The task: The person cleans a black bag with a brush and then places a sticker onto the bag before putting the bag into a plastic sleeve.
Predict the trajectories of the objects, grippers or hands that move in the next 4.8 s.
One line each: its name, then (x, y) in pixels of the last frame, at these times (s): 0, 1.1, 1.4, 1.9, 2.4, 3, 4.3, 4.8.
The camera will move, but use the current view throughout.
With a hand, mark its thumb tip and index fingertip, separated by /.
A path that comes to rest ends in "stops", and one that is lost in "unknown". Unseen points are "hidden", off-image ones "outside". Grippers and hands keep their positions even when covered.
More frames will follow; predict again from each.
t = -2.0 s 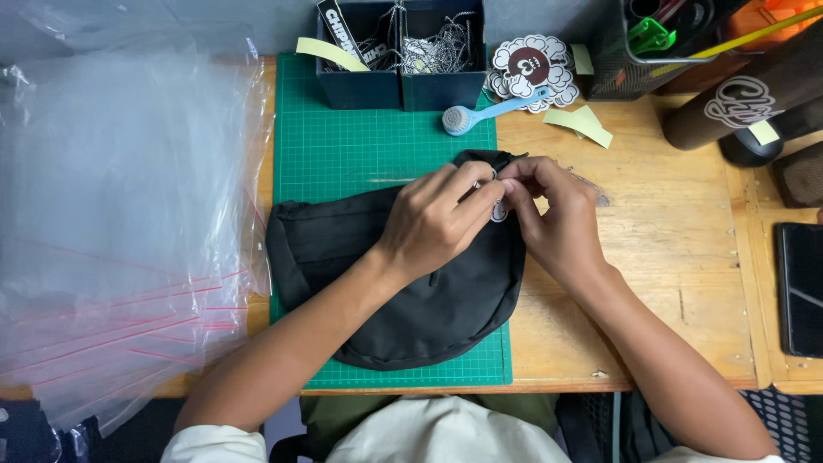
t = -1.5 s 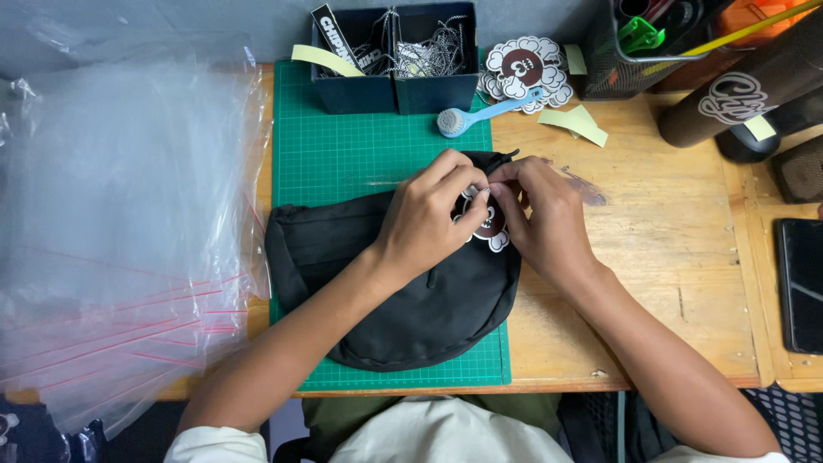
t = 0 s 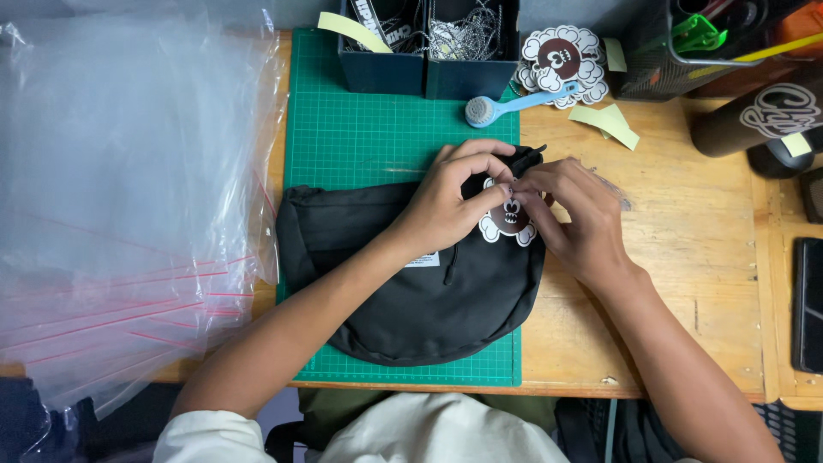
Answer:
right hand: (519, 186)/(518, 186) (519, 191)/(529, 192) (525, 190)/(531, 195) (531, 190)/(534, 193) (530, 191)/(532, 194) (525, 192)/(528, 193) (518, 191)/(523, 193) (516, 194)/(521, 195)

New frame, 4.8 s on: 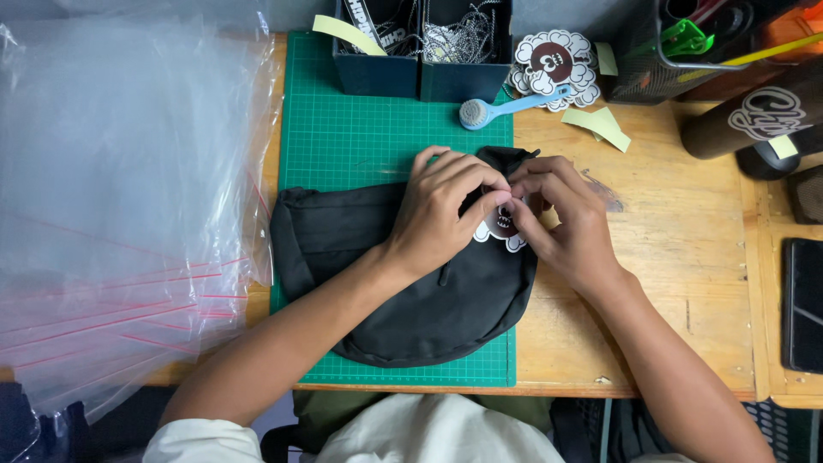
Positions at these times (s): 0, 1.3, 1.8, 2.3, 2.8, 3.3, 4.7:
black crescent bag: (409, 269) (409, 269) (409, 269) (409, 269) (409, 269) (409, 269) (452, 310)
skull and crossbones tag with chain: (503, 219) (471, 232) (459, 246) (459, 246) (459, 246) hidden (560, 309)
clear plastic zip sleeve: hidden (142, 181) (142, 181) (152, 156) (150, 144) (263, 145) (217, 148)
left hand: (509, 192)/(507, 189) (364, 192)/(356, 187) (300, 218)/(287, 231) (49, 360)/(56, 356) (105, 340)/(85, 332) (268, 294)/(265, 306) (286, 269)/(302, 234)
right hand: (509, 195)/(514, 197) (495, 231)/(495, 194) (488, 200)/(484, 187) (142, 342)/(137, 291) (220, 257)/(218, 255) (368, 216)/(367, 220) (439, 262)/(437, 272)

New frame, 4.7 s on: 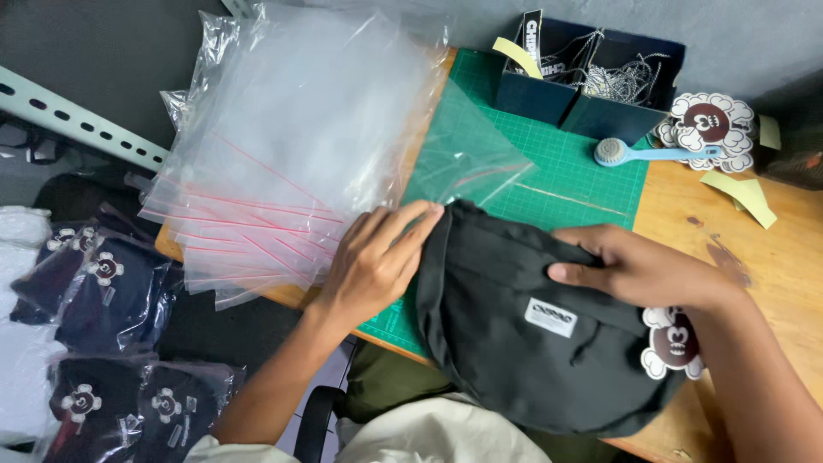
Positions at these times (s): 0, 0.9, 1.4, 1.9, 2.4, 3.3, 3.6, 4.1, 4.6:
black crescent bag: (547, 322) (485, 244) (480, 230) (478, 232) (467, 222) (470, 227) (470, 222) stops
skull and crossbones tag with chain: (674, 343) (577, 301) (564, 297) (564, 304) (564, 286) (553, 271) (523, 225) (526, 231) (532, 243)
clear plastic zip sleeve: (379, 129) (370, 149) (376, 153) (380, 150) (375, 148) (385, 159) (388, 157) (386, 151) (389, 147)
left hand: (416, 236)/(441, 210) (388, 268)/(406, 257) (406, 286)/(418, 288) (398, 279)/(406, 277) (420, 293)/(427, 288) (414, 289)/(423, 281) (416, 287)/(425, 279) (461, 317)/(429, 267) (466, 321)/(434, 266)
right hand: (549, 272)/(541, 283) (503, 199)/(513, 140) (496, 189)/(511, 166) (532, 220)/(529, 196) (535, 195)/(535, 163) (596, 236)/(583, 216) (564, 289)/(570, 193) (527, 205)/(517, 176) (538, 217)/(531, 168)

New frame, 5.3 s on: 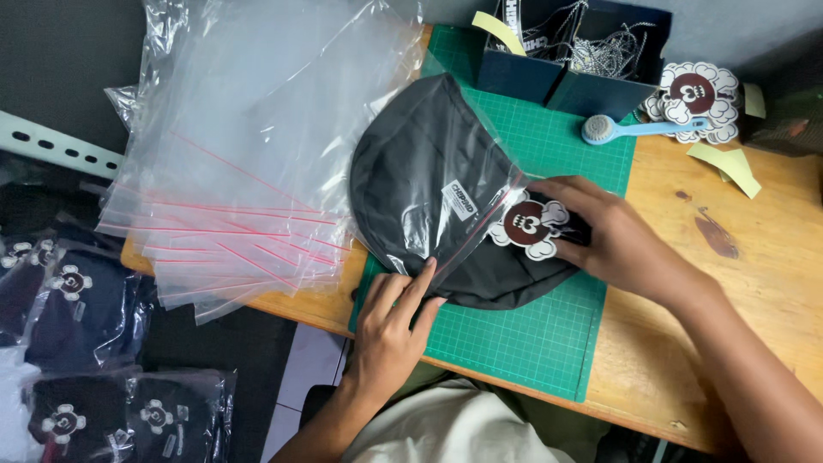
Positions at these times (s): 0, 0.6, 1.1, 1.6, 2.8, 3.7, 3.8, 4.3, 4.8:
black crescent bag: (457, 206) (450, 205) (429, 202) (432, 180) (420, 185) (407, 184) (404, 182) (388, 184) (390, 179)
skull and crossbones tag with chain: (527, 224) (523, 220) (504, 264) (483, 253) (487, 246) (466, 251) (467, 241) (472, 227) (463, 237)
clear plastic zip sleeve: (366, 139) (367, 141) (366, 142) (389, 121) (354, 145) (347, 140) (347, 141) (341, 154) (340, 145)
left hand: (440, 296)/(433, 260) (448, 306)/(441, 269) (516, 297)/(537, 282) (494, 272)/(522, 253) (405, 283)/(405, 255) (396, 284)/(402, 258) (392, 283)/(380, 270) (419, 292)/(418, 299) (378, 281)/(378, 295)
right hand: (554, 248)/(527, 185) (551, 226)/(528, 196) (507, 205)/(492, 179) (519, 203)/(512, 195) (501, 267)/(510, 190) (488, 256)/(487, 178) (488, 252)/(483, 203) (481, 229)/(474, 180) (470, 237)/(458, 220)

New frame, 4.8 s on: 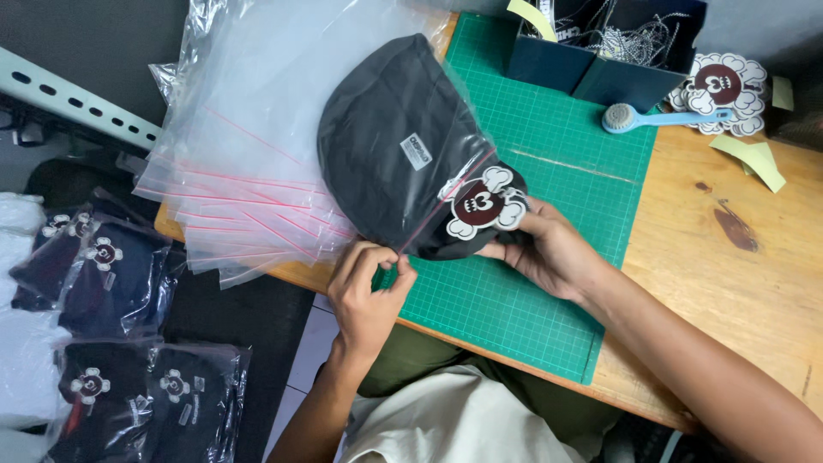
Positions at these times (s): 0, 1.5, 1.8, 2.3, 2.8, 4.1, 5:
black crescent bag: (411, 153) (452, 139) (455, 132) (437, 140) (416, 138) (460, 148) (431, 141)
skull and crossbones tag with chain: (480, 203) hidden hidden (618, 143) (570, 166) (500, 230) (505, 211)
clear plastic zip sleeve: (366, 118) (406, 113) (403, 113) (408, 120) (397, 125) (451, 133) (436, 134)
left hand: (395, 253)/(395, 265) (450, 210)/(425, 195) (470, 184)/(454, 161) (486, 242)/(494, 217) (510, 290)/(525, 261) (490, 260)/(483, 237) (490, 261)/(505, 257)
right hand: (486, 212)/(475, 196) (537, 126)/(479, 116) (546, 111)/(482, 109) (507, 171)/(497, 155) (489, 191)/(475, 191) (534, 234)/(546, 156) (550, 195)/(560, 130)

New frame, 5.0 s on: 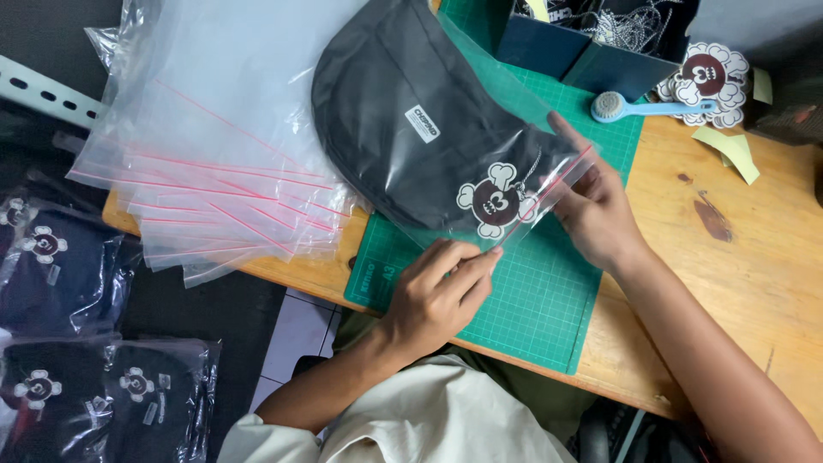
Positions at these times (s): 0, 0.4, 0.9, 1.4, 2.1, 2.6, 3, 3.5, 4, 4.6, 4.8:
black crescent bag: (418, 126) (419, 143) (419, 149) (423, 149) (425, 156) stops
skull and crossbones tag with chain: (496, 202) (521, 188) (527, 170) (502, 143) (515, 151) stops
clear plastic zip sleeve: (424, 118) (426, 134) (429, 145) (432, 147) (434, 156) stops
black logo sticker strip: hidden hidden hidden hidden outside outside outside outside outside outside (793, 13)
yellow backing paper strip: (538, 9) (538, 9) (538, 9) (538, 9) (538, 9) (538, 9) (538, 9) (538, 9) outside hidden hidden
left hand: (484, 257)/(500, 253) (522, 271)/(540, 270) (559, 288)/(567, 267) (516, 278)/(526, 257) (519, 282)/(524, 251) (523, 279)/(521, 255) (519, 283)/(523, 254) (523, 287)/(525, 259) stops
right hand: (541, 185)/(553, 117) (549, 140)/(553, 146) (556, 132)/(567, 158) (553, 168)/(545, 156) outside outside outside outside outside outside/(749, 10) outside

